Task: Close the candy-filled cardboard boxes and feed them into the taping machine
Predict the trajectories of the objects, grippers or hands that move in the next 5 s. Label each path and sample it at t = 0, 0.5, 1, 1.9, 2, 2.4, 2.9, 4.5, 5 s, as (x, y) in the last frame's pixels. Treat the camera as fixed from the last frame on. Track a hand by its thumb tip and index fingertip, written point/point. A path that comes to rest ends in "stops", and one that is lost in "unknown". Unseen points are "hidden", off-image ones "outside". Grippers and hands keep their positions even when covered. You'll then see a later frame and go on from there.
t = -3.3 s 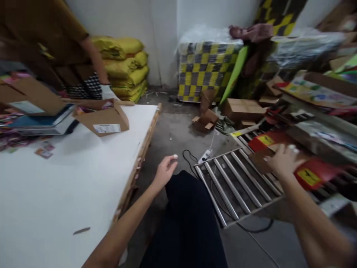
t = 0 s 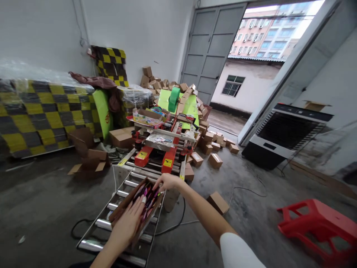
candy-filled cardboard box: (138, 208) (138, 211) (136, 215) (139, 207) (142, 204) (141, 189) (152, 162) hidden hidden
left hand: (139, 214)/(147, 200) (144, 224)/(137, 199) (137, 213)/(135, 193) (137, 216)/(137, 207) (135, 216)/(139, 211) (127, 217)/(130, 209) unknown
right hand: (159, 193)/(153, 191) (149, 202)/(149, 201) (141, 200)/(142, 197) (142, 199)/(148, 182) (138, 214)/(145, 191) (138, 214)/(136, 189) (136, 205)/(136, 192) unknown

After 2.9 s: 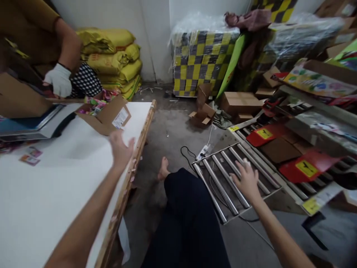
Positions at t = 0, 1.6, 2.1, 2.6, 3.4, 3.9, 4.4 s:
candy-filled cardboard box: (106, 114) hidden (186, 169) (255, 185) (247, 179) (250, 182) (240, 174)

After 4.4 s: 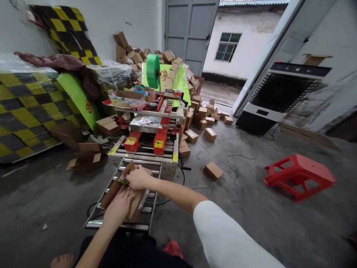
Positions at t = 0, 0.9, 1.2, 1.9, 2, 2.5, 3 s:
candy-filled cardboard box: (126, 192) (132, 196) (131, 196) (137, 186) (136, 184) (144, 145) (148, 142)
left hand: (132, 197)/(133, 195) (127, 196)/(112, 191) (130, 199)/(128, 196) (131, 206)/(134, 195) (125, 210)/(129, 197) outside outside
right hand: (128, 183)/(128, 181) (129, 182)/(128, 176) (132, 174)/(131, 166) (129, 204)/(132, 183) (128, 221)/(131, 189) (132, 161)/(134, 148) (163, 220)/(160, 214)

